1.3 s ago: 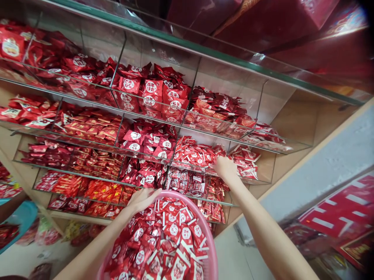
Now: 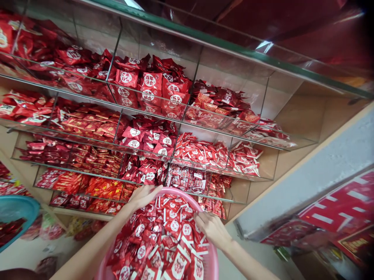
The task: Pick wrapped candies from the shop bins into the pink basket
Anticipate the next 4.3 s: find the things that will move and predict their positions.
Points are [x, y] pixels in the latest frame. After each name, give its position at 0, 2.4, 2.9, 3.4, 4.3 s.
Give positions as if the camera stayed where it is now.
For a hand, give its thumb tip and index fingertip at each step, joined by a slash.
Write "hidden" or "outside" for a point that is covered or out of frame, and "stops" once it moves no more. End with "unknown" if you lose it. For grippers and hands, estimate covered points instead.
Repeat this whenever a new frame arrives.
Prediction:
pink plastic basket: [161, 243] [203, 261] [209, 247] [217, 242] [225, 235]
right hand: [197, 220]/[195, 220] [225, 207]/[220, 217] [217, 197]/[222, 208] [227, 197]/[228, 208] [245, 195]/[239, 203]

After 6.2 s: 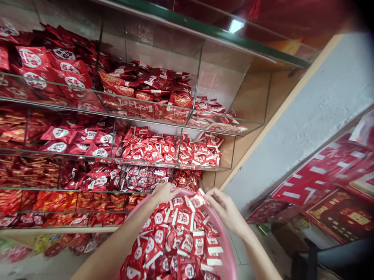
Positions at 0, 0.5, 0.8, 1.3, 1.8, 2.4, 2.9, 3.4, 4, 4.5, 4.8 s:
pink plastic basket: [175, 244] [176, 244] [175, 242] [176, 236] [176, 234] [175, 237] [175, 239] [175, 238] [175, 235] stops
red and white wrapped candy: [198, 201] [201, 217] [201, 215] [201, 215] [201, 215] [201, 215] hidden hidden hidden hidden hidden
red and white wrapped candy: hidden hidden hidden hidden hidden [205, 159] [197, 192] [201, 209] [202, 208] hidden hidden
right hand: [208, 196]/[207, 202] [207, 209]/[208, 215] [206, 210]/[207, 215] [205, 187]/[204, 193] [190, 161]/[199, 158] [205, 158]/[205, 159] [198, 189]/[198, 195] [200, 202]/[200, 208] [202, 200]/[200, 203] [194, 160]/[195, 160] [194, 159]/[193, 159]

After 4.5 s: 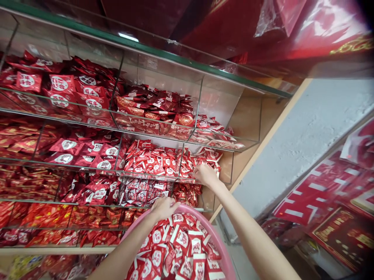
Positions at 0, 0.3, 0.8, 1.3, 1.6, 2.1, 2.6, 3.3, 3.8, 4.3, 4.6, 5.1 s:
pink plastic basket: [174, 254] [173, 255] [174, 256] [175, 262] [174, 264] [173, 261] [173, 261] [174, 259] [175, 257] [175, 258] [175, 264] [171, 269]
red and white wrapped candy: hidden hidden hidden [205, 170] [188, 207] [183, 211] [180, 218] stops
red and white wrapped candy: hidden hidden hidden hidden hidden hidden hidden hidden hidden [192, 162] [204, 168] [196, 230]
left hand: [181, 202]/[173, 209] [180, 201]/[173, 209] [180, 201]/[173, 209] [180, 202]/[173, 209] [179, 200]/[174, 209] [178, 194]/[172, 211] stops
right hand: [195, 173]/[196, 173] [195, 173]/[194, 172] [196, 170]/[195, 172] [204, 168]/[203, 170] [198, 202]/[198, 206] [188, 209]/[188, 212] [187, 217]/[186, 218] [194, 176]/[194, 178] [184, 165]/[184, 163] [192, 163]/[192, 165] [202, 167]/[204, 172] [203, 230]/[207, 239]

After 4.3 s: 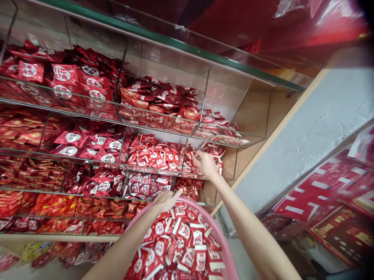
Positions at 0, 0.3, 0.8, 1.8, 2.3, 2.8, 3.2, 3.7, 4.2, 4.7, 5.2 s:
pink plastic basket: [178, 249] [177, 255] [174, 259] [176, 251] [175, 252] [176, 248] [177, 247] [176, 252] stops
red and white wrapped candy: [196, 157] [208, 164] [199, 223] hidden hidden hidden hidden hidden hidden hidden hidden
red and white wrapped candy: hidden hidden hidden hidden hidden hidden hidden [195, 153] [206, 182] [189, 213] [184, 219]
right hand: [196, 158]/[195, 161] [206, 163]/[207, 168] [206, 224]/[209, 232] unknown

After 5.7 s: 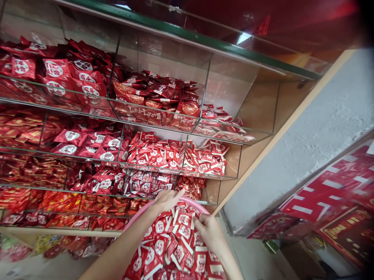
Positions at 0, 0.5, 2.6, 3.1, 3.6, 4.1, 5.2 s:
red and white wrapped candy: hidden [192, 160] outside outside stops
right hand: [195, 217]/[203, 229] [193, 160]/[194, 163] [214, 276]/outside [215, 205]/[214, 211] [193, 167]/[198, 170] [187, 165]/[193, 169] [188, 161]/[197, 165]

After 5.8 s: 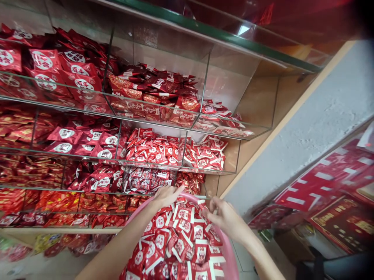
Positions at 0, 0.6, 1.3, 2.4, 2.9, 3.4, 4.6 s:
pink plastic basket: [176, 247] [177, 247] [176, 245] [177, 232] stops
red and white wrapped candy: [205, 213] [210, 232] [210, 231] hidden hidden hidden hidden
right hand: [205, 210]/[213, 213] [214, 230]/[218, 232] [214, 226]/[214, 232] [201, 146]/[208, 139] [197, 156]/[200, 144] [193, 162]/[193, 145] [194, 166]/[194, 159]

